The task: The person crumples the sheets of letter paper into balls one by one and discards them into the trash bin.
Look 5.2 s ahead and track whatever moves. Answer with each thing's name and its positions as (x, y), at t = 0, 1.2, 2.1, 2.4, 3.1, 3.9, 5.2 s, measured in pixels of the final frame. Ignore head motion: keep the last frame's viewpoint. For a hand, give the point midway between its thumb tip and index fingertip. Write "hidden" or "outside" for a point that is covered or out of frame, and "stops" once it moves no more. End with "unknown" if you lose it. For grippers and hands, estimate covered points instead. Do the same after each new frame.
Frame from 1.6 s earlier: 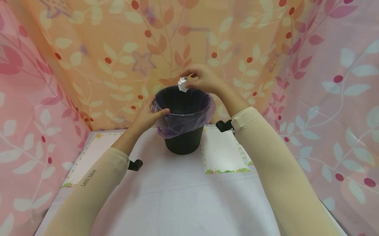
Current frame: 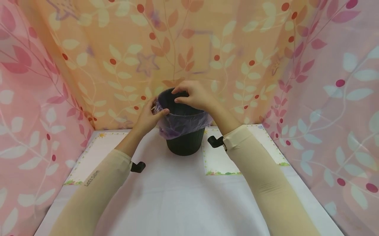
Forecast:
letter paper with decorated border: (96, 153) (96, 153) (96, 153) (96, 153) (96, 153) (120, 155) (145, 168)
left hand: (160, 102) (130, 122) (99, 147) (92, 154) (82, 164) (91, 175) (108, 193)
right hand: (172, 97) (153, 123) (141, 145) (140, 149) (140, 154) (142, 155) (152, 154)

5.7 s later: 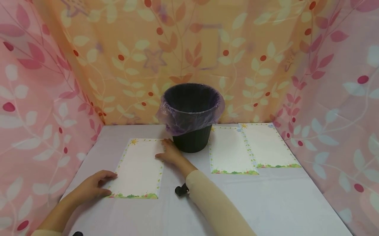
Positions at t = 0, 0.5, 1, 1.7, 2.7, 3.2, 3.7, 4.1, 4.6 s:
letter paper with decorated border: (140, 167) (139, 167) (140, 166) (138, 165) (131, 158) (133, 152) (154, 148) (169, 146) (179, 140)
left hand: (112, 186) (112, 189) (112, 189) (112, 189) (107, 168) (106, 165) (125, 160) (137, 155) (147, 149)
right hand: (157, 149) (157, 150) (158, 143) (155, 148) (148, 142) (156, 138) (183, 136) (201, 136) (215, 130)

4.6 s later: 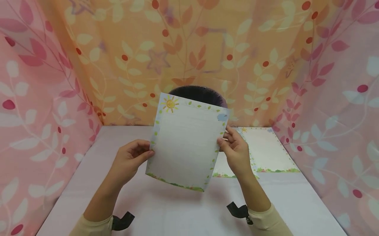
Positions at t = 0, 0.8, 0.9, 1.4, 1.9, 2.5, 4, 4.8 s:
letter paper with decorated border: (186, 143) (189, 146) (190, 154) (187, 161) (190, 158) (198, 167) (193, 171) (189, 173)
left hand: (151, 151) (165, 154) (168, 155) (169, 148) (182, 154) (187, 164) (190, 168) (181, 166)
right hand: (220, 133) (204, 154) (203, 157) (196, 170) (198, 168) (203, 157) (193, 166) (192, 172)

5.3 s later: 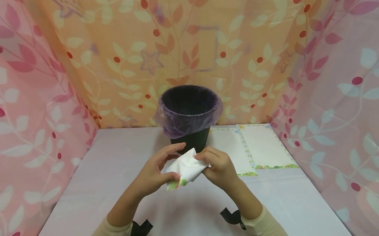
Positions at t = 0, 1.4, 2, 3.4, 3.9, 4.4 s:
letter paper with decorated border: (187, 168) (191, 163) (190, 172) (185, 166) (182, 163) (178, 161)
left hand: (181, 161) (183, 164) (189, 174) (181, 164) (186, 166) (176, 159)
right hand: (198, 161) (195, 161) (189, 169) (189, 172) (190, 171) (182, 166)

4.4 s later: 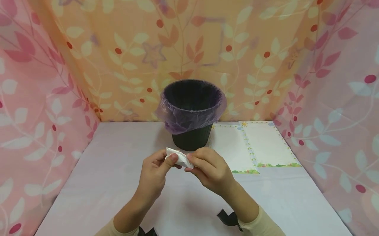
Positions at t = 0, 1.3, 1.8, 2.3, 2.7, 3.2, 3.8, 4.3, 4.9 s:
letter paper with decorated border: (180, 159) (189, 161) (192, 160) (191, 167) (191, 169) (182, 161) (187, 159) (181, 155) (182, 164)
left hand: (178, 157) (180, 166) (186, 168) (184, 174) (189, 171) (180, 162) (187, 158) (181, 153) (180, 167)
right hand: (185, 164) (194, 165) (198, 162) (196, 163) (194, 165) (186, 163) (192, 158) (187, 157) (183, 169)

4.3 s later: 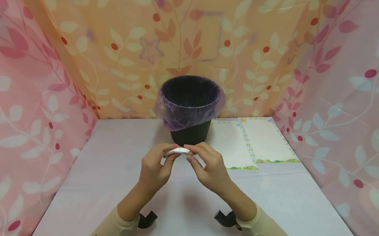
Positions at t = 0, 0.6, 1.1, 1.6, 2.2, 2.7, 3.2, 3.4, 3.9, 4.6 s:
letter paper with decorated border: (178, 152) (179, 161) (185, 154) (187, 154) (191, 146) (194, 142) (197, 138) (198, 137) (204, 126) (209, 101)
left hand: (178, 151) (178, 165) (179, 158) (181, 156) (172, 142) (164, 114) (166, 98) (165, 95) (168, 94) (168, 94)
right hand: (185, 154) (181, 167) (188, 156) (190, 154) (195, 148) (198, 144) (200, 141) (201, 140) (208, 128) (214, 101)

